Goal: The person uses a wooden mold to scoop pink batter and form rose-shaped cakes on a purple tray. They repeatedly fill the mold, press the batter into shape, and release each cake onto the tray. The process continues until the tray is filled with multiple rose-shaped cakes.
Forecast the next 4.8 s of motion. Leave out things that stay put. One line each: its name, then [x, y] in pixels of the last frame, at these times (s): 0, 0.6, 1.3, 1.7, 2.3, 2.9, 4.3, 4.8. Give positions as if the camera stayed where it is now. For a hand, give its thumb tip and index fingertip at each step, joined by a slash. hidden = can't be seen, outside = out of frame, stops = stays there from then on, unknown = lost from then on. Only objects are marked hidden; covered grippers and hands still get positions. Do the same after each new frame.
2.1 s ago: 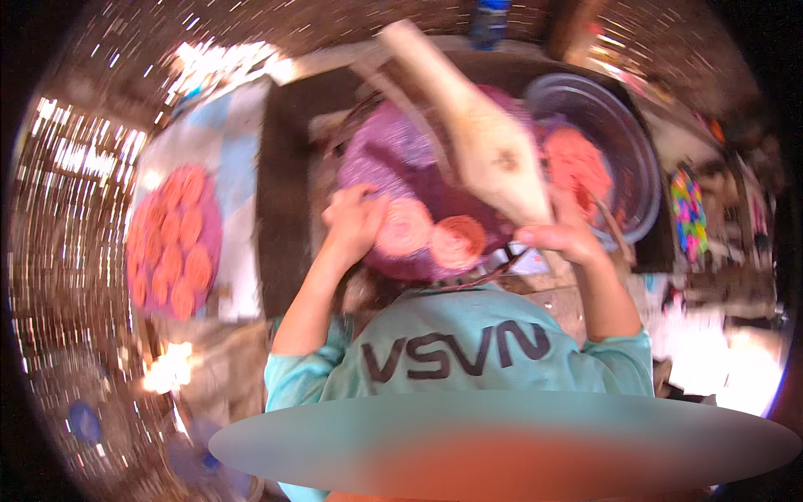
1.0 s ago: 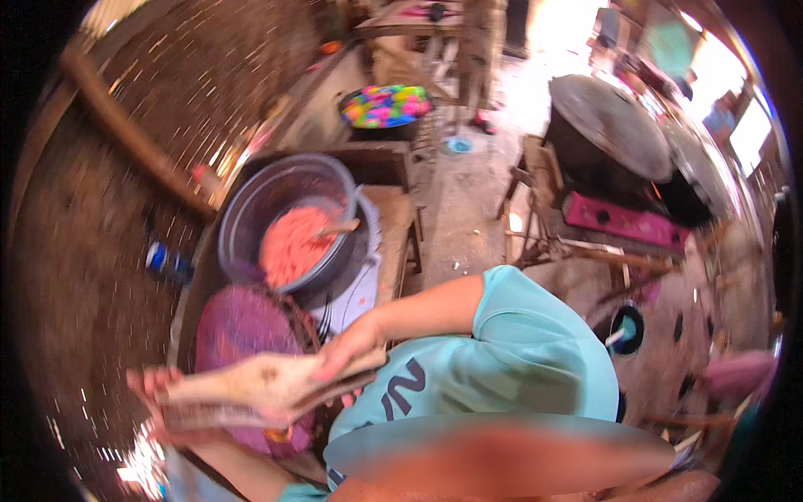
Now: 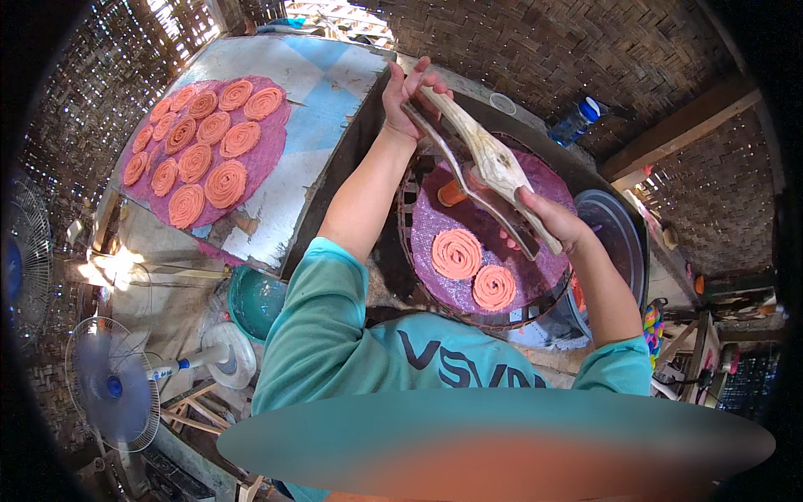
wooden press handle with white plunger: [493, 161] [503, 150] [497, 167] [520, 181] [525, 177] [540, 181] [560, 197] [566, 199]
wooden press handle with brass cylinder: [467, 179] [472, 168] [462, 179] [486, 185] [491, 172] [510, 180] [530, 200] [536, 201]
left hand: [384, 64]/[426, 61] [357, 45]/[408, 41] [346, 44]/[399, 46] [411, 72]/[462, 80] [481, 161]/[482, 178] [463, 186]/[454, 191] [432, 220]/[437, 195] [451, 217]/[458, 190]
right hand: [523, 188]/[500, 214] [529, 201]/[526, 221] [524, 216]/[527, 234] [543, 226]/[537, 238] [538, 219]/[530, 232] [551, 221]/[537, 233] [571, 241]/[549, 247] [575, 244]/[552, 249]

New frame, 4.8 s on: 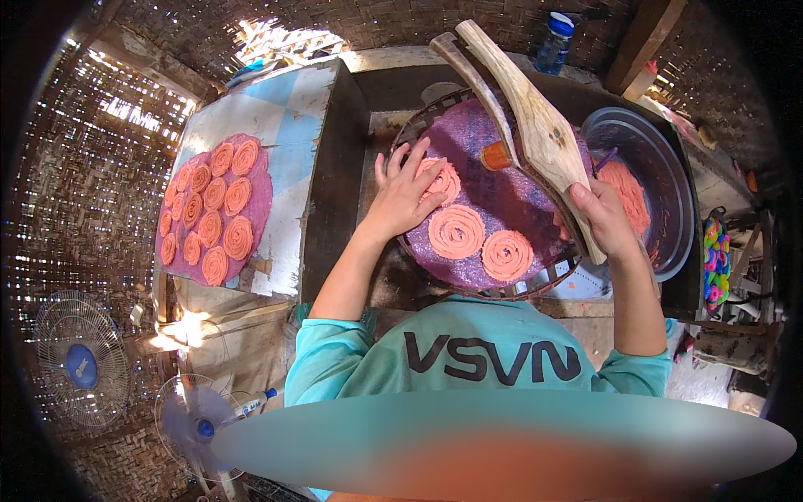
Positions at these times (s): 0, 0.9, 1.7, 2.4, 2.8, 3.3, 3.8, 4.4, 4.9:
wooden press handle with white plunger: [547, 136] [535, 97] [701, 340] [607, 281] [287, 253] [234, 323] [217, 337] [223, 312] [328, 304]
wooden press handle with brass cylinder: [513, 151] [497, 129] [381, 155] [312, 281] [254, 349] [281, 404] [268, 382] [271, 357] [301, 380]
wooden-handled spatula: hidden hidden [640, 301] [637, 254] [636, 240] [649, 246] [667, 233] [646, 259] [640, 249]
left hand: [444, 196]/[443, 165] [510, 125]/[472, 105] [414, 182]/[406, 141] [364, 291]/[375, 197] [234, 349]/[215, 292] [259, 407]/[220, 333] [244, 402]/[218, 321] [252, 379]/[220, 289] [294, 385]/[264, 262]
right hand: [571, 186]/[555, 197] [550, 148]/[550, 126] unknown

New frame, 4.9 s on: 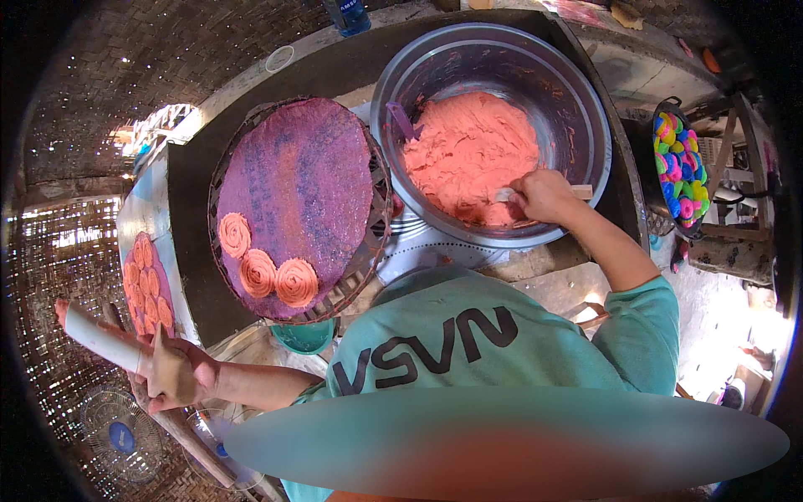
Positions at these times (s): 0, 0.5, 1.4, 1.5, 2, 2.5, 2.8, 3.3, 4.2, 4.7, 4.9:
wooden press handle with white plunger: [167, 370] [320, 282] [414, 252] [424, 230] [419, 247] [411, 254] [415, 237] [431, 233] [464, 226] [322, 174] [243, 188]
wooden press handle with brass cylinder: [163, 412] [191, 281] [461, 236] [468, 221] [469, 229] [465, 224] [419, 139] [483, 161] [470, 149] [191, 115] [117, 160]
wooden-handled spatula: [527, 195] [574, 177] [566, 345] [580, 350] [613, 333] [585, 326] [630, 344] [530, 228] [595, 211] [535, 184] [534, 222]
left hand: [159, 414]/[131, 363] [241, 217]/[235, 207] [474, 249]/[476, 195] [468, 228]/[468, 177] [472, 243]/[481, 184] [470, 242]/[470, 185] [433, 142]/[425, 112] [485, 157]/[479, 108] [473, 118]/[478, 109] [238, 122]/[239, 91] [136, 181]/[153, 140]
right hand: [516, 199]/[520, 196] [596, 201]/[584, 188] [526, 353]/[526, 355] [552, 372]/[560, 379] [593, 393]/[637, 382] [501, 342]/[512, 347] [609, 399]/[623, 430] [522, 277]/[529, 271] [564, 244]/[591, 241] [527, 216]/[543, 207] [450, 212]/[470, 161]

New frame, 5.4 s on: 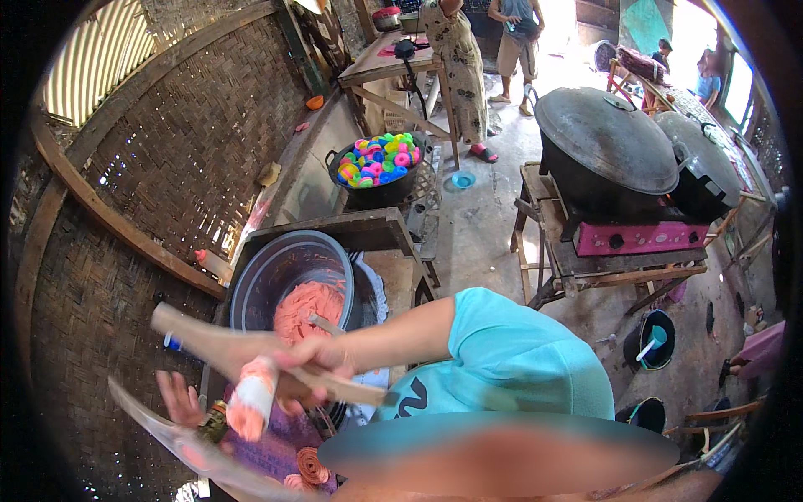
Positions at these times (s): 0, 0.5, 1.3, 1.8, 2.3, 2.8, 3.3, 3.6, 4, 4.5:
wooden press handle with white plunger: [257, 358] [229, 370] [257, 426] [256, 383] [205, 403] [218, 376] [227, 387] [223, 393] [221, 405] [211, 427]
wooden press handle with brass cylinder: [186, 444] [232, 420] [203, 436] [258, 415] [252, 452] [254, 410] [255, 418] [250, 422] [246, 431] [231, 450]
left hand: [204, 436]/[161, 387] [272, 418]/[215, 390] [281, 430]/[244, 408] [293, 406]/[258, 392] [196, 485]/[109, 401] [187, 412]/[155, 391] [187, 431]/[177, 418] [178, 445]/[170, 437] [177, 460]/[166, 453] [176, 489]/[161, 474]
right hand: [267, 353]/[231, 365] [300, 421]/[226, 372] [318, 447]/[260, 441] [311, 408]/[275, 385] [290, 355]/[293, 417] [255, 334]/[280, 387] [260, 364]/[273, 376] [272, 352]/[272, 354] [279, 360]/[275, 353] [273, 385]/[270, 379]

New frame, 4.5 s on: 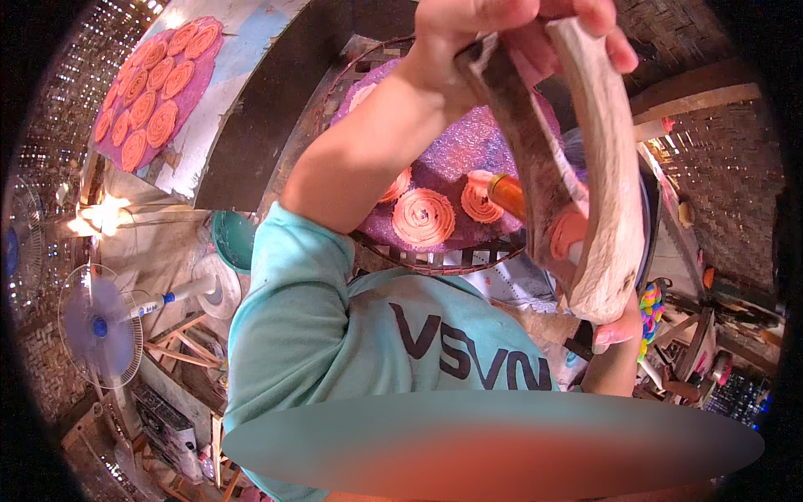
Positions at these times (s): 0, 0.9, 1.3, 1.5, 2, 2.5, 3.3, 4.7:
wooden press handle with white plunger: [611, 213] [576, 237] [597, 226] [604, 228] [588, 184] [521, 114] [512, 140] [532, 129]
wooden press handle with brass cylinder: [546, 201] [536, 188] [568, 185] [575, 191] [525, 181] [475, 133] [459, 147] [483, 102]
left hand: outside [528, 172]/[524, 174] [527, 157]/[497, 178] [518, 169]/[490, 175] outside/[587, 17] outside outside [482, 113]/[481, 123]
right hand: [598, 333]/[576, 244] [576, 318]/[568, 251] [582, 302]/[579, 241] [591, 301]/[579, 245] [584, 287]/[539, 220] [549, 161]/[511, 162] [546, 216]/[525, 201] [542, 199]/[534, 177]

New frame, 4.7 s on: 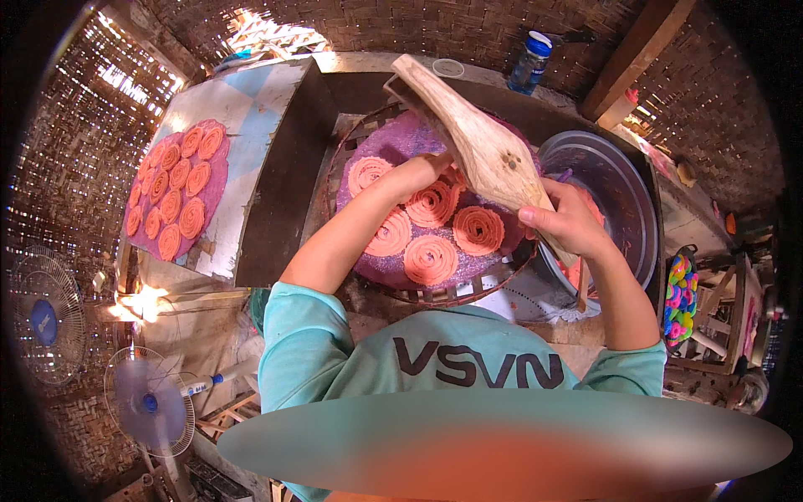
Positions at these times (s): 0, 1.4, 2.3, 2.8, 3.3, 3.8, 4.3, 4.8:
wooden press handle with white plunger: [496, 157] [546, 152] [562, 136] [577, 175] [573, 135] [590, 174] [610, 168] [627, 181]
wooden press handle with brass cylinder: [449, 148] [526, 172] [529, 146] [544, 175] [533, 136] [559, 171] [586, 160] [601, 177]
left hand: [459, 156]/[463, 165] [437, 55]/[486, 50] [401, 3]/[466, 4] [449, 29]/[504, 42] [511, 63]/[542, 64] [545, 143]/[546, 175] [537, 137]/[530, 174] [510, 157]/[491, 162]
right hand: [519, 212]/[513, 197] [575, 174]/[557, 201] [592, 174]/[584, 194] [600, 209]/[588, 220] [607, 187]/[581, 198] [613, 220]/[592, 219] [623, 205]/[601, 211] [637, 222]/[610, 229]

